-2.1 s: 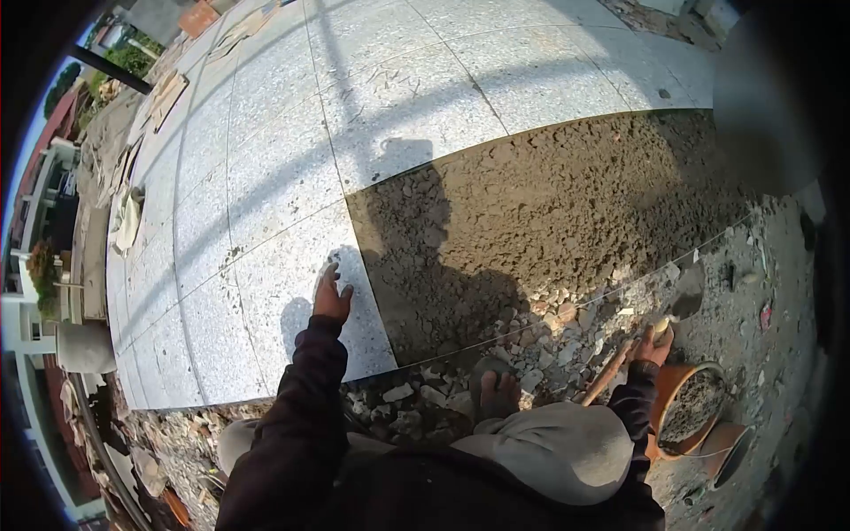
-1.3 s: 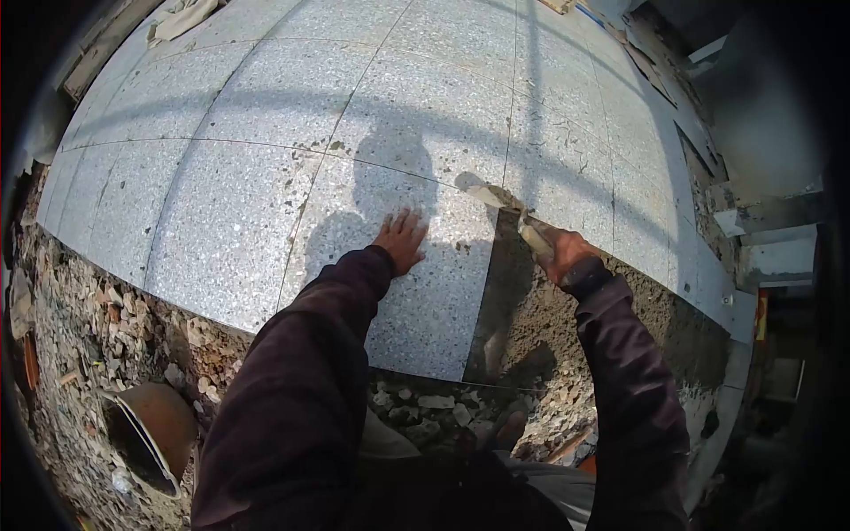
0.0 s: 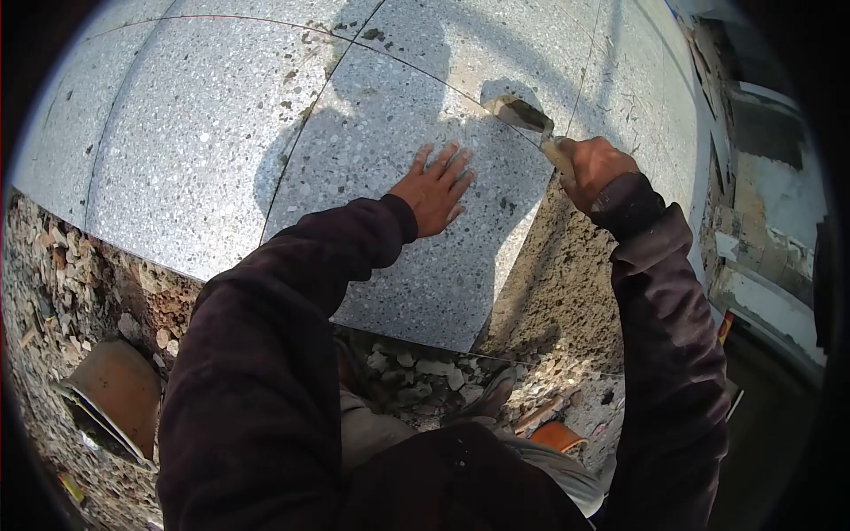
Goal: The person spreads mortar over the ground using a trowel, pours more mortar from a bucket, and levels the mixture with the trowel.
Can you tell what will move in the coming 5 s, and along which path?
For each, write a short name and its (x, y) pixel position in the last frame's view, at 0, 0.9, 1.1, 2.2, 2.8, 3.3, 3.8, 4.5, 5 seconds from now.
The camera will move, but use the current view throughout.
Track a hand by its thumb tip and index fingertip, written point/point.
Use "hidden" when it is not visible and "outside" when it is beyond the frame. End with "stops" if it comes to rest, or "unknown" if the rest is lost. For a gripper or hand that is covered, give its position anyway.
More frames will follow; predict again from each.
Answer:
steel trowel with wooden handle: (537, 123) (536, 121) (531, 116) (559, 145) (553, 142) (543, 148) (613, 151) (669, 370) (593, 418)
right hand: (572, 177)/(567, 157) (574, 177)/(566, 144) (572, 176)/(564, 143) (624, 231)/(615, 200) (623, 227)/(615, 194) (624, 219)/(617, 185) (660, 208)/(655, 170) (654, 448)/(673, 423) (595, 462)/(605, 445)

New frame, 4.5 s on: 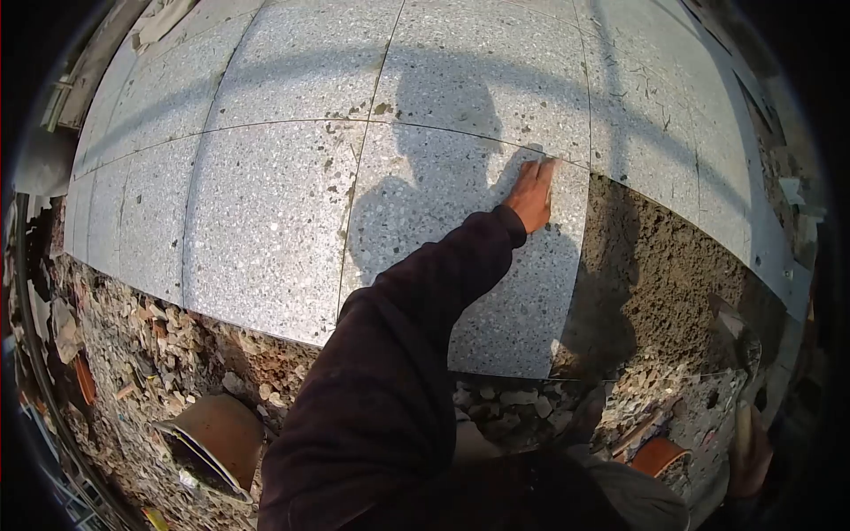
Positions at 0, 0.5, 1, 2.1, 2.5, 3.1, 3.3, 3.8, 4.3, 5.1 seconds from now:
steel trowel with wooden handle: (746, 356) (681, 427) (672, 437) (681, 428) (692, 419) (618, 283) (599, 299) (657, 346) (575, 362) (608, 347)
left hand: (546, 191)/(557, 162) (351, 145)/(339, 137) (332, 140)/(328, 134) (359, 158)/(357, 162) (363, 166)/(357, 138) (465, 229)/(480, 204) (522, 285)/(541, 256) (518, 288)/(530, 265) (544, 426)/(554, 404) (560, 420)/(578, 397)
right hand: (736, 450)/(756, 416) (683, 475)/(696, 454) (674, 487)/(683, 471) (678, 487)/(688, 468) (690, 473)/(700, 452) (621, 321)/(612, 318) (608, 332)/(604, 322) (660, 375)/(662, 358) (583, 392)/(575, 384) (613, 375)/(613, 361)

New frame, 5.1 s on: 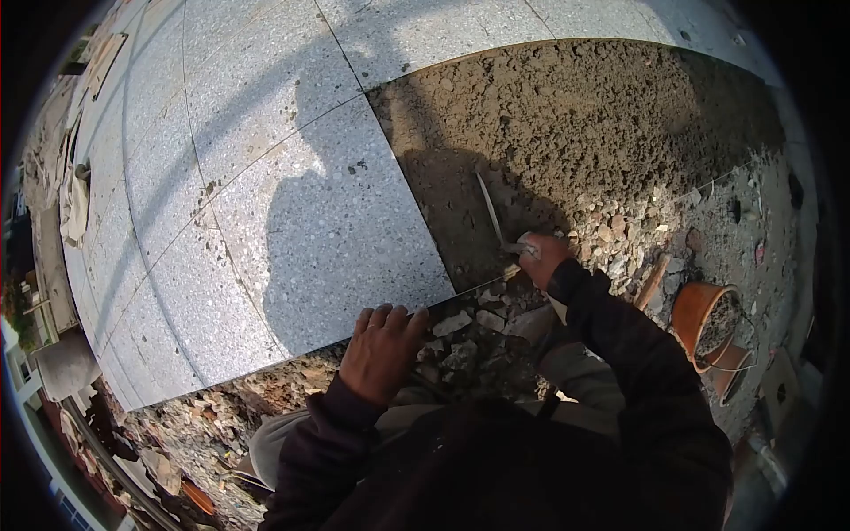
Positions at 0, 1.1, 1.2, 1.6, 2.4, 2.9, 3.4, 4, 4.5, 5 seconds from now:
steel trowel with wooden handle: (498, 230) (499, 205) (499, 203) (454, 291) (472, 298) (516, 240) (580, 162) (480, 136) (390, 138) (488, 108)

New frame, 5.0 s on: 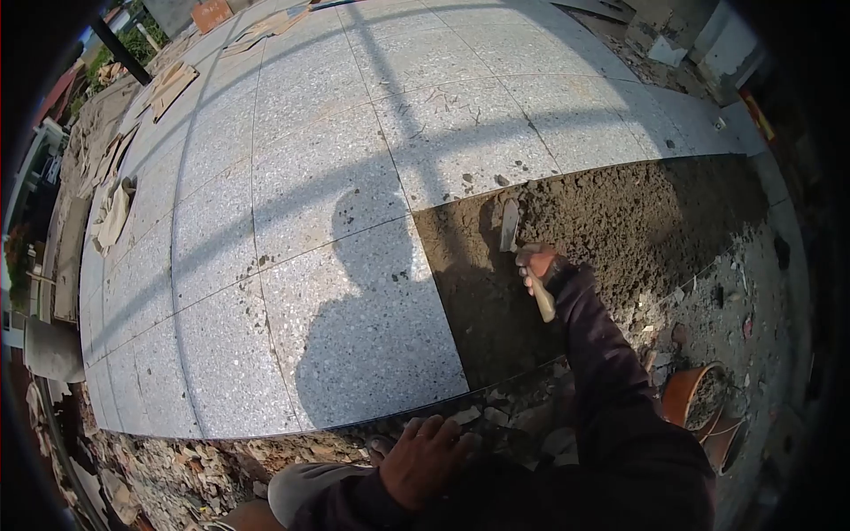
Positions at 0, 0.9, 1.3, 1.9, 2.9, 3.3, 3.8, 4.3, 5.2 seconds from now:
steel trowel with wooden handle: (509, 239) (440, 285) (463, 267) (463, 306) (586, 246) (588, 279) (501, 275) (489, 262) (358, 221)
left hand: (462, 457)/(473, 433) (458, 451)/(480, 423) (461, 442)/(474, 414) (454, 449)/(480, 418) (446, 449)/(468, 422) (453, 450)/(471, 421) (443, 439)/(459, 408) (419, 442)/(434, 411) (337, 485)/(346, 457)
right hand: (516, 258)/(513, 260) (457, 301)/(456, 303) (479, 284)/(480, 287) (483, 321)/(485, 319) (591, 268)/(592, 267) (595, 309)/(597, 296) (506, 306)/(515, 299) (491, 285)/(512, 268) (397, 225)/(386, 214)

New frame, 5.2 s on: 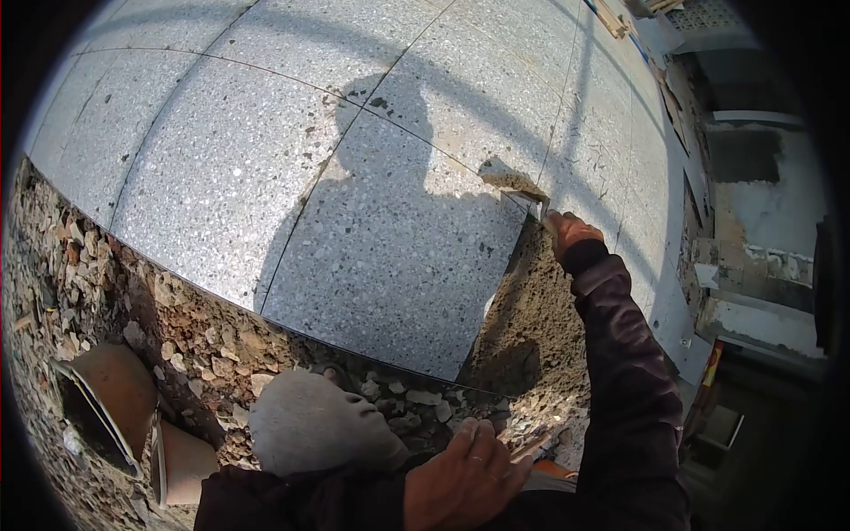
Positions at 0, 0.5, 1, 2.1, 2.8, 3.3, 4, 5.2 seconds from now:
steel trowel with wooden handle: (527, 191) (514, 183) (511, 185) (509, 182) (513, 181) (512, 180) (511, 179) (667, 247)
left hand: (507, 485)/(526, 455) (491, 489)/(497, 463) (473, 491)/(474, 468) (513, 234)/(514, 227) (428, 135)/(433, 128) (525, 222)/(526, 217) (531, 213)/(529, 207) (515, 200)/(528, 181)
right hand: (560, 235)/(553, 215) (537, 214)/(537, 209) (537, 220)/(535, 209) (538, 227)/(536, 210) (542, 224)/(538, 212) (541, 223)/(536, 208) (541, 222)/(536, 205) (685, 321)/(692, 289)

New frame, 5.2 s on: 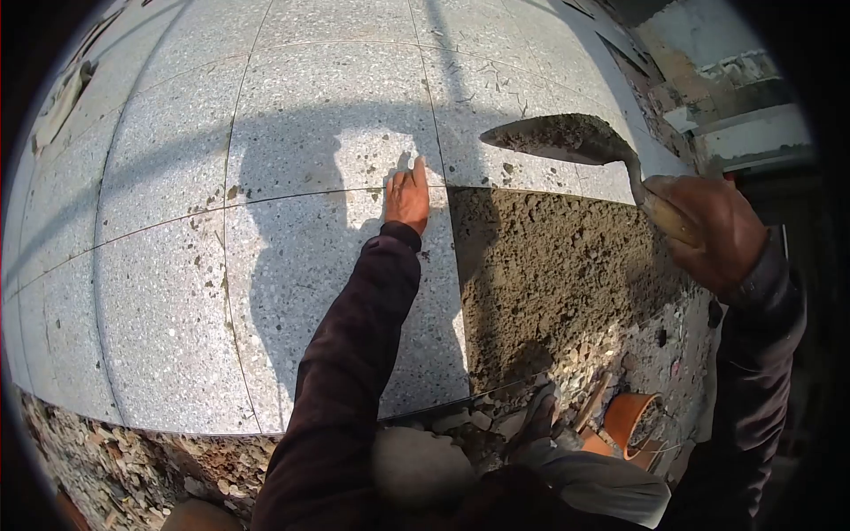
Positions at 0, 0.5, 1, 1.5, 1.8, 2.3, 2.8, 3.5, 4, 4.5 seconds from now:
steel trowel with wooden handle: (604, 146) (640, 345) (581, 302) (617, 325) (565, 332) (644, 284) (566, 306) (607, 237) (512, 295) (656, 316)
left hand: (419, 187)/(418, 160) (396, 288)/(406, 256) (535, 378)/(543, 346) (517, 384)/(530, 358) (531, 387)/(543, 363) (514, 422)/(530, 395) (536, 394)/(547, 368) (555, 438)/(572, 411) (520, 379)/(528, 361) (539, 371)/(547, 350)
right hand: (683, 235)/(670, 189) (633, 386)/(643, 365) (575, 358)/(578, 341) (614, 352)/(616, 347) (578, 356)/(577, 344) (636, 299)/(637, 297) (578, 338)/(577, 322) (611, 245)/(604, 254) (530, 308)/(527, 299) (654, 334)/(650, 334)

